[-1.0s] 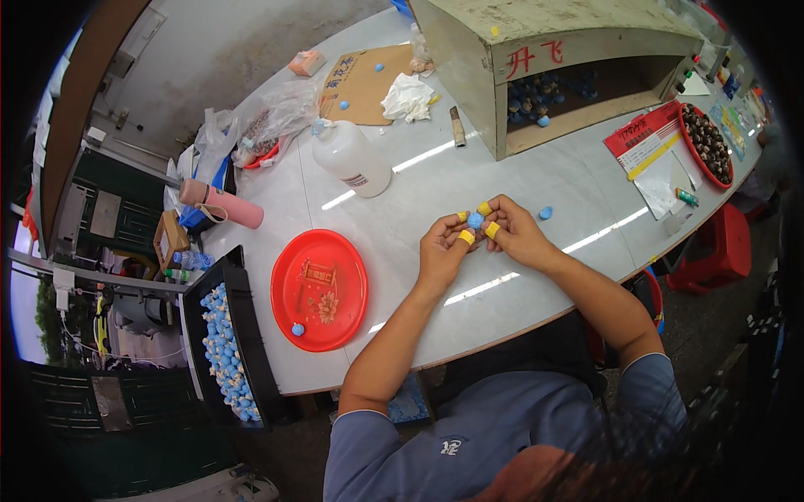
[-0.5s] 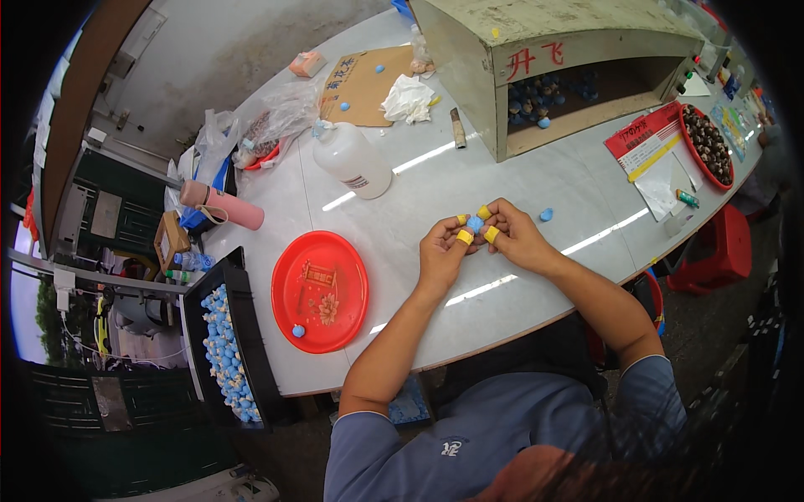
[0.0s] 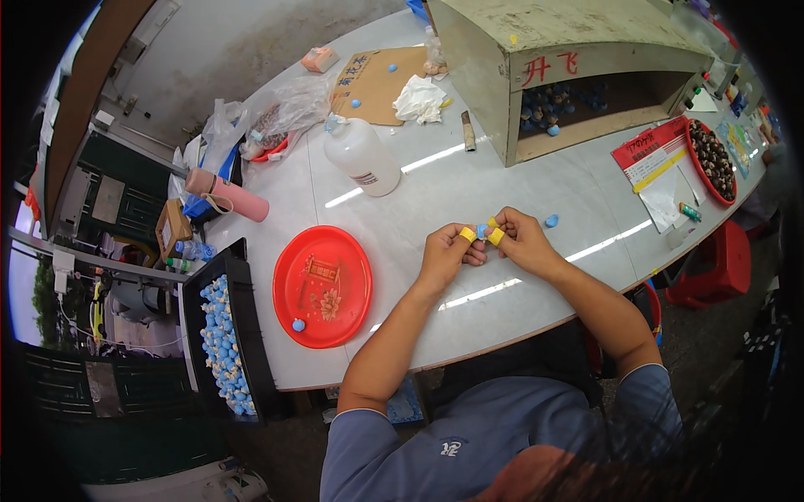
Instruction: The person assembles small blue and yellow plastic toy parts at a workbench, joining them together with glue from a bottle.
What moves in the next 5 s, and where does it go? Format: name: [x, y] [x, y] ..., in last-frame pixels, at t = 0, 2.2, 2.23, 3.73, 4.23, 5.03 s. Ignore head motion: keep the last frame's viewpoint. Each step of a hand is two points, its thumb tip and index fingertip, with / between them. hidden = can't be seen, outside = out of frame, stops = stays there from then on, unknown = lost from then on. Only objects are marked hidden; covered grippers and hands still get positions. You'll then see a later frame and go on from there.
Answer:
small blue toy figure: [482, 232] [312, 293] stops
small translucent glue bottle: [676, 236] [676, 236] [676, 236] [538, 268] [534, 276] [528, 283]
left hand: [472, 228]/[480, 233] [513, 205]/[505, 181] [527, 192]/[519, 169] [492, 264]/[497, 255] [499, 272]/[503, 266] [494, 266]/[497, 265]
right hand: [488, 230]/[494, 232] [665, 229]/[688, 232] [663, 228]/[685, 230] [526, 271]/[532, 252] [523, 275]/[530, 267] [517, 280]/[525, 272]

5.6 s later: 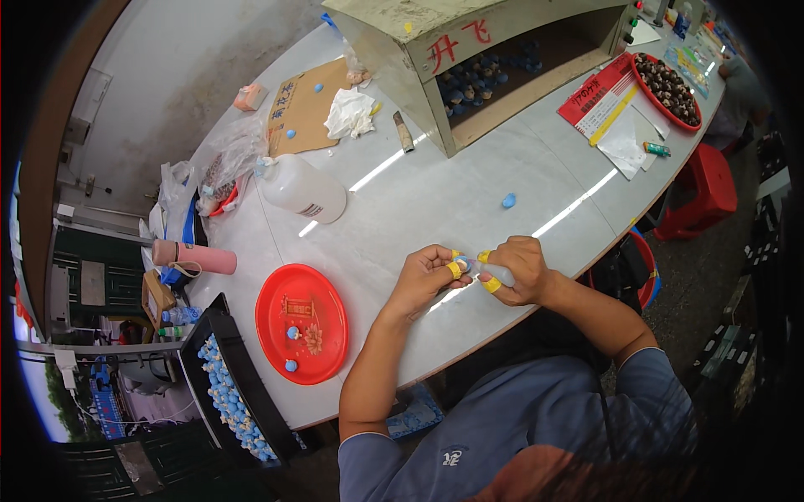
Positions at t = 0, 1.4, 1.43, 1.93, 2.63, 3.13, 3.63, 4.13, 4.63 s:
small blue toy figure: [461, 265] [459, 262] [459, 262] [461, 263] [455, 259] [448, 249] [445, 245] [448, 234] [446, 231]
small blue plastic cap: [509, 201] [509, 201] [509, 201] [509, 201] [509, 201] [509, 201] [509, 201] [481, 217] [449, 232]
small translucent glue bottle: [498, 274] [500, 274] [500, 274] [501, 272] [549, 234] [637, 182] stops
left hand: [462, 262]/[463, 258] [460, 260]/[462, 256] [459, 260]/[461, 255] [460, 261]/[462, 256] [453, 258]/[457, 251] [445, 250]/[450, 242] [443, 243]/[445, 237] [446, 235]/[445, 229] [441, 231]/[443, 227]
right hand: [485, 273]/[492, 262] [486, 273]/[493, 263] [486, 273]/[493, 263] [486, 272]/[493, 262] [540, 235]/[546, 216] [632, 182]/[643, 175] [541, 220]/[541, 206] [487, 205]/[477, 195] [454, 225]/[451, 218]

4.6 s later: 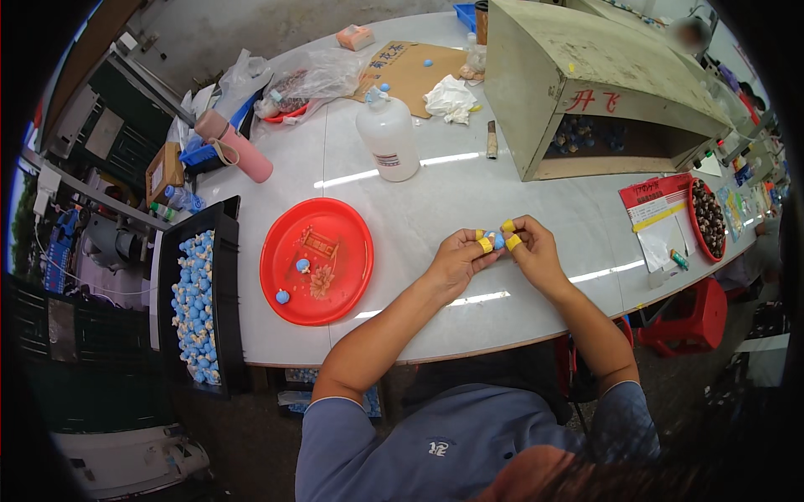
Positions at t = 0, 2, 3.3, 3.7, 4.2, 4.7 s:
small blue toy figure: [491, 240] [497, 244] [490, 255] [488, 256] [485, 241] [496, 244]
right hand: [505, 237]/[504, 231] [511, 244]/[509, 233] [495, 239]/[497, 254] [494, 241]/[496, 255] [499, 236]/[497, 244] [508, 243]/[504, 240]

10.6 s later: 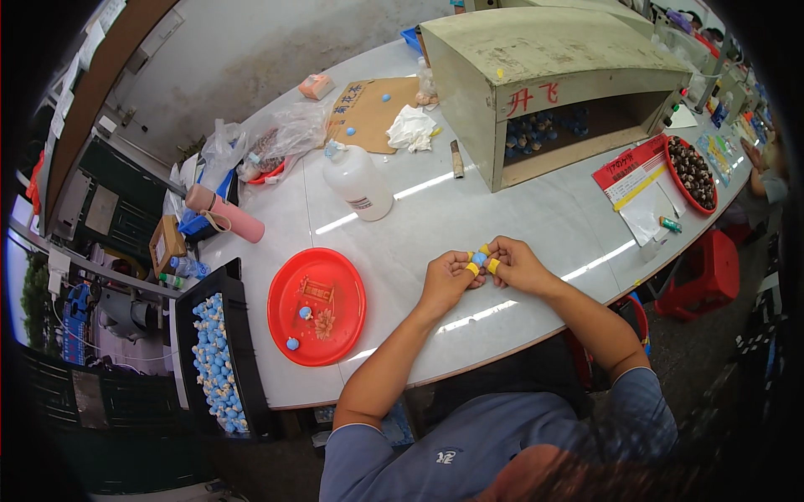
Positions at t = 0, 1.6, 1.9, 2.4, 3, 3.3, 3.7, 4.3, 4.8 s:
small blue toy figure: [480, 260] [475, 260] [474, 258] [466, 259] [413, 257] [317, 298] [301, 313] [282, 326] [282, 326]
small blue plastic cap: [480, 259] [475, 259] [474, 257] [466, 257] [414, 254] [318, 296] [301, 311] [282, 326] [282, 326]
left hand: [475, 265]/[476, 257] [473, 266]/[472, 258] [472, 259]/[471, 254] [469, 260]/[465, 254] [411, 259]/[403, 244] [324, 300]/[305, 285] [301, 309]/[281, 303] [475, 263]/[467, 244] [480, 266]/[472, 247]
right hand: [490, 262]/[484, 256] [486, 261]/[483, 256] [484, 262]/[480, 252] [482, 266]/[475, 253] [489, 240]/[489, 230] [484, 239]/[485, 229] [484, 241]/[483, 232] [528, 199]/[530, 189] [552, 145]/[555, 129]

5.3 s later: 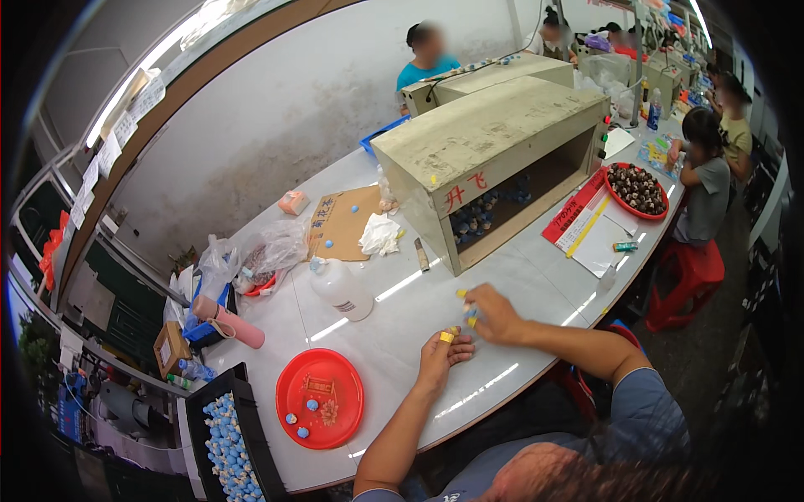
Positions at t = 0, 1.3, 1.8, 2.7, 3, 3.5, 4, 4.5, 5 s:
small translucent glue bottle: [608, 279] [611, 282] [498, 329] [497, 349] [497, 355] [495, 360] [500, 354] [505, 347] [585, 292]
small blue toy figure: [471, 314] [467, 350] [468, 349] [475, 354] [471, 353] [469, 351] [470, 353] [465, 350] [456, 348]
left hand: [452, 331]/[459, 329] [465, 350]/[466, 341] [468, 349]/[470, 340] [474, 355]/[476, 346] [472, 353]/[473, 345] [469, 354]/[470, 344] [471, 354]/[471, 346] [464, 351]/[465, 345] [455, 349]/[455, 342]
right hand: [478, 312]/[469, 293] [600, 280]/[612, 272] [493, 335]/[493, 316] [491, 350]/[494, 342] [489, 355]/[494, 347] [487, 361]/[491, 353] unknown

